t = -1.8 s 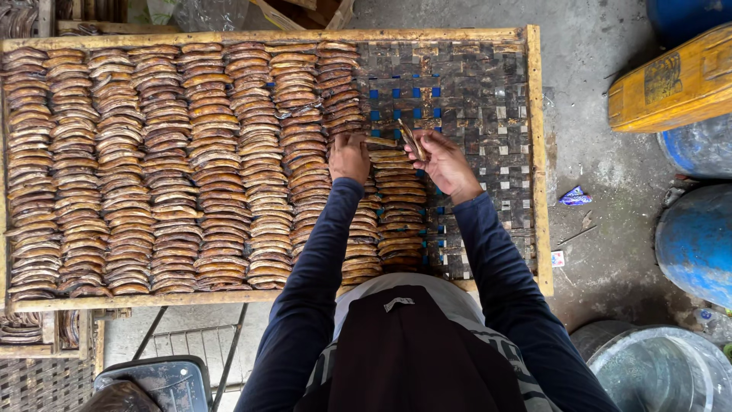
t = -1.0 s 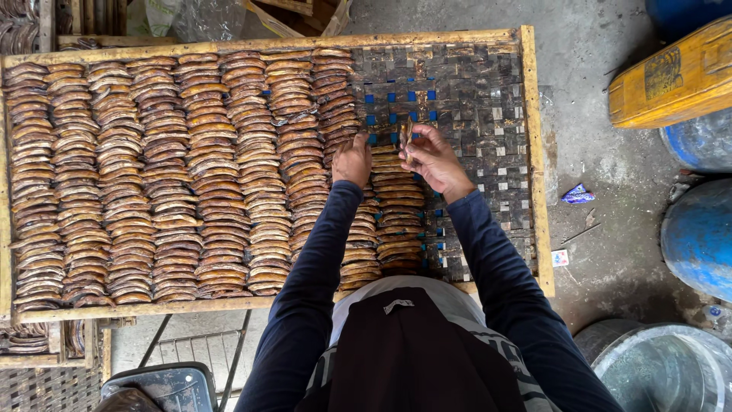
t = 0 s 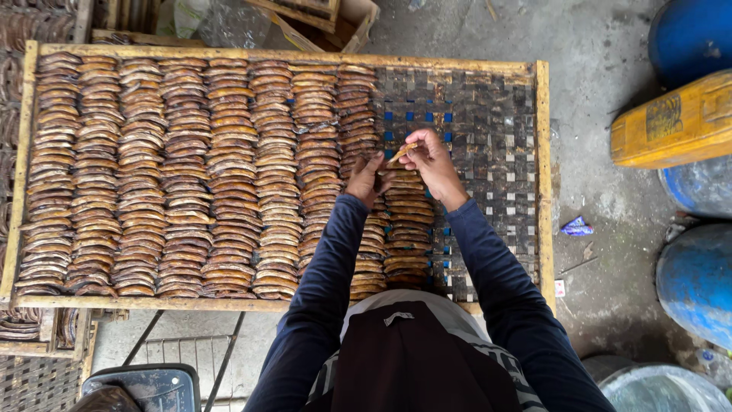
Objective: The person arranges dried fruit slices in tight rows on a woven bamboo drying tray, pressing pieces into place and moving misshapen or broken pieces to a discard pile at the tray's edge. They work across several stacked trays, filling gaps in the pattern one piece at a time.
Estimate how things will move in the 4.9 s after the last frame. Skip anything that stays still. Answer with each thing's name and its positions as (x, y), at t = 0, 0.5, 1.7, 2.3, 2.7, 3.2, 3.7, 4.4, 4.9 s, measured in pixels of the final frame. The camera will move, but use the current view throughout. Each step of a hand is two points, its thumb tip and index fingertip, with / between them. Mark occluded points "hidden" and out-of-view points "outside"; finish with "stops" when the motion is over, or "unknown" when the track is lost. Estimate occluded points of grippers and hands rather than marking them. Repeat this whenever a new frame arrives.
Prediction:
brown dried fruit slice: hidden hidden hidden hidden hidden (479, 244) (500, 273) (421, 246) (415, 178)
left hand: (380, 155)/(377, 157) (384, 146)/(381, 145) (393, 139)/(397, 131) (391, 146)/(390, 136) (379, 157)/(386, 150) (376, 195)/(377, 190) (412, 245)/(416, 239) (417, 227)/(424, 221) (402, 176)/(400, 176)
right hand: (409, 149)/(409, 141) (408, 149)/(410, 144) (388, 162)/(398, 146) (406, 149)/(406, 139) (414, 153)/(414, 149) (501, 208)/(505, 204) (486, 282)/(497, 273) (440, 264)/(441, 249) (415, 191)/(416, 176)

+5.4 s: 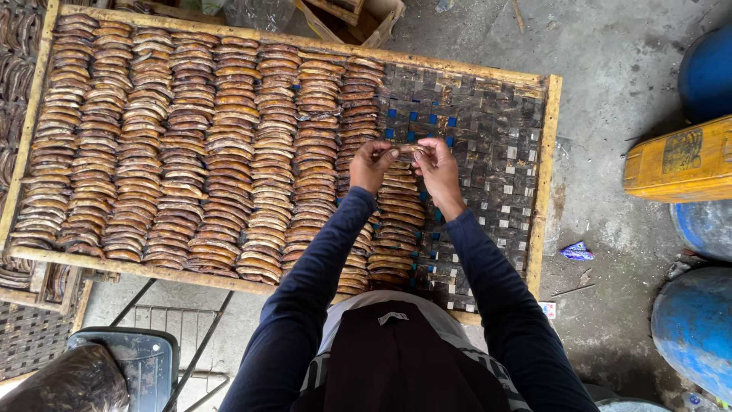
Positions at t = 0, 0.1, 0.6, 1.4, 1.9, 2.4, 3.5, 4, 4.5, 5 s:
brown dried fruit slice: (406, 149) (406, 141) (401, 126) (396, 136) (399, 135) (399, 135) hidden hidden hidden hidden
left hand: (397, 150)/(389, 143) (397, 139)/(387, 133) (393, 124)/(386, 118) (381, 128)/(383, 123) (370, 137)/(369, 126) (231, 306)/(216, 306) (163, 390)/(152, 390) (119, 360)/(108, 360) (55, 267)/(11, 270) (44, 264)/(13, 266)
right hand: (418, 153)/(419, 142) (415, 144)/(418, 135) (407, 124)/(412, 116) (405, 132)/(410, 129) (422, 130)/(420, 128) (431, 219)/(430, 215) (183, 328)/(168, 320) outside outside outside

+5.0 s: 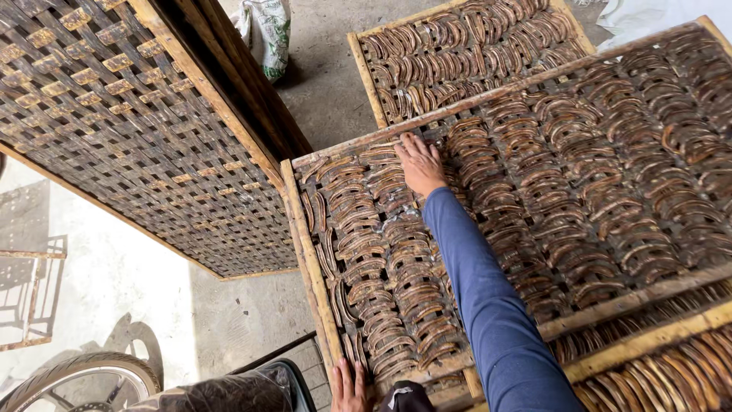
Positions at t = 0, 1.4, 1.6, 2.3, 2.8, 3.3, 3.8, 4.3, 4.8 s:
bunch of dried fruit slices: (414, 147) (462, 249) (467, 271) (483, 330) (479, 342) (474, 344) (492, 332) (485, 339) (536, 396)
left hand: (372, 375)/(358, 352) (377, 405)/(359, 370) (377, 410)/(360, 370) outside outside outside outside outside outside
right hand: (404, 162)/(396, 143) (449, 264)/(455, 232) (452, 283)/(457, 252) (495, 360)/(483, 320) (497, 363)/(485, 333) (489, 372)/(481, 340) (488, 363)/(490, 330) (496, 368)/(493, 334) outside/(516, 384)

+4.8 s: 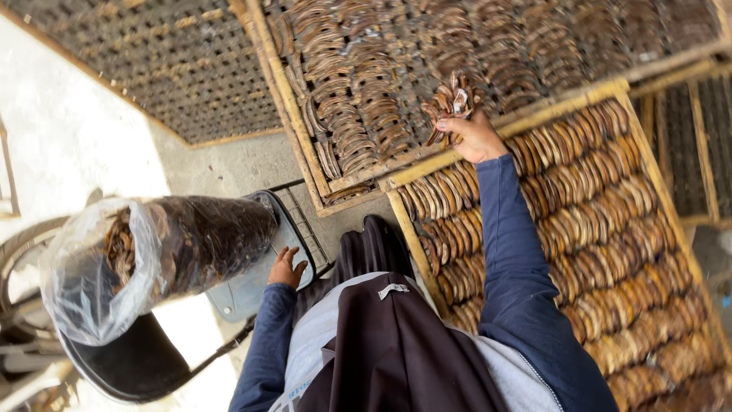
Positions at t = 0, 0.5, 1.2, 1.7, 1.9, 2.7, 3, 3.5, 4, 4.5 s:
bunch of dried fruit slices: (453, 105) (426, 384) outside outside outside hidden hidden hidden hidden hidden
left hand: (308, 258)/(297, 242) (341, 325)/(342, 308) outside outside outside (383, 344)/(379, 326) (318, 318)/(311, 302) (270, 258)/(262, 251) (281, 249)/(271, 244) (281, 248)/(272, 243)
right hand: (442, 122)/(441, 103) (415, 392)/(432, 364) outside outside outside (468, 393)/(481, 376) (373, 299)/(372, 274) (324, 81)/(324, 57) (286, 23)/outside (299, 29)/(302, 8)

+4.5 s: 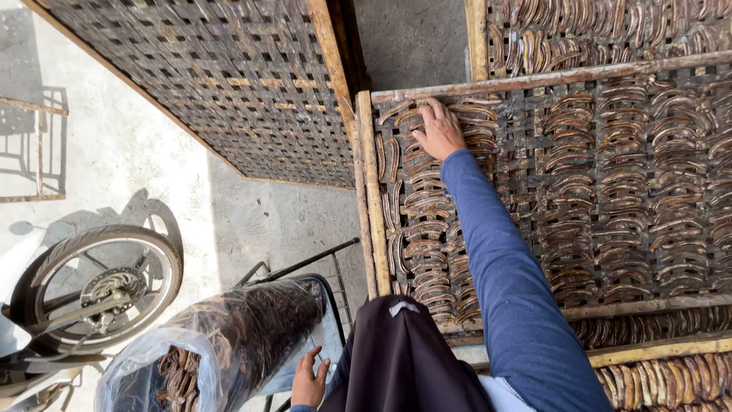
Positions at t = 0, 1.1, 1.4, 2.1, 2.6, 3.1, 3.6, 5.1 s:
handful of dried fruit slices: (423, 116) (427, 173) (428, 178) (419, 257) (423, 250) (426, 227) (427, 218) (393, 146)
left hand: (328, 356)/(319, 343) (323, 363)/(314, 350) (321, 367)/(313, 353) (316, 369)/(306, 355) (319, 364)/(309, 350) (320, 367)/(310, 354) (320, 366)/(310, 353) (326, 362)/(317, 349)
right hand: (411, 129)/(421, 107) (427, 172)/(420, 159) (432, 177)/(426, 169) (426, 257)/(418, 245) (429, 253)/(423, 240) (434, 227)/(427, 217) (433, 223)/(428, 211) (384, 152)/(396, 144)

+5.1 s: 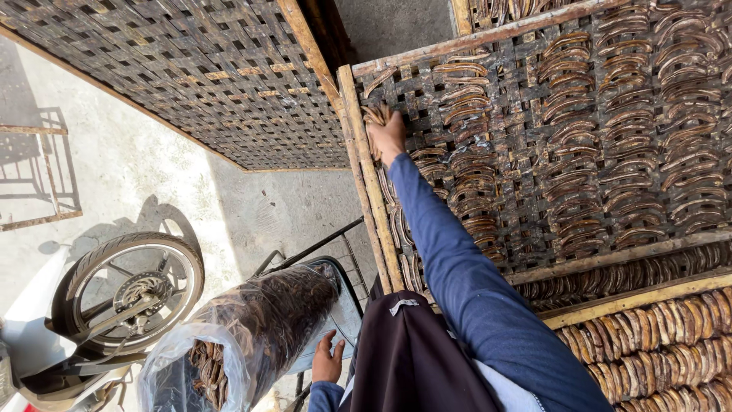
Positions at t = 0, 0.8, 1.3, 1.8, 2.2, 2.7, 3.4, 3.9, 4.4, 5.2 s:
handful of dried fruit slices: (379, 116) (463, 110) (462, 116) (461, 71) (476, 67) (476, 172) (473, 188) (486, 165) (482, 230) (475, 265)
left hand: (343, 336)/(333, 325) (344, 336)/(334, 325) (347, 335)/(336, 324) (346, 337)/(336, 327) (349, 342)/(338, 331) (348, 344)/(338, 331) (338, 357)/(326, 344) (338, 361)/(327, 348) (336, 361)/(325, 348) (340, 366)/(330, 356)
right hand: (369, 123)/(381, 113) (467, 121)/(471, 96) (466, 127)/(469, 111) (472, 81)/(473, 59) (483, 83)/(483, 61) (492, 182)/(485, 167) (486, 189)/(482, 176) (483, 180)/(500, 149) (487, 241)/(482, 207) (492, 278)/(479, 254)

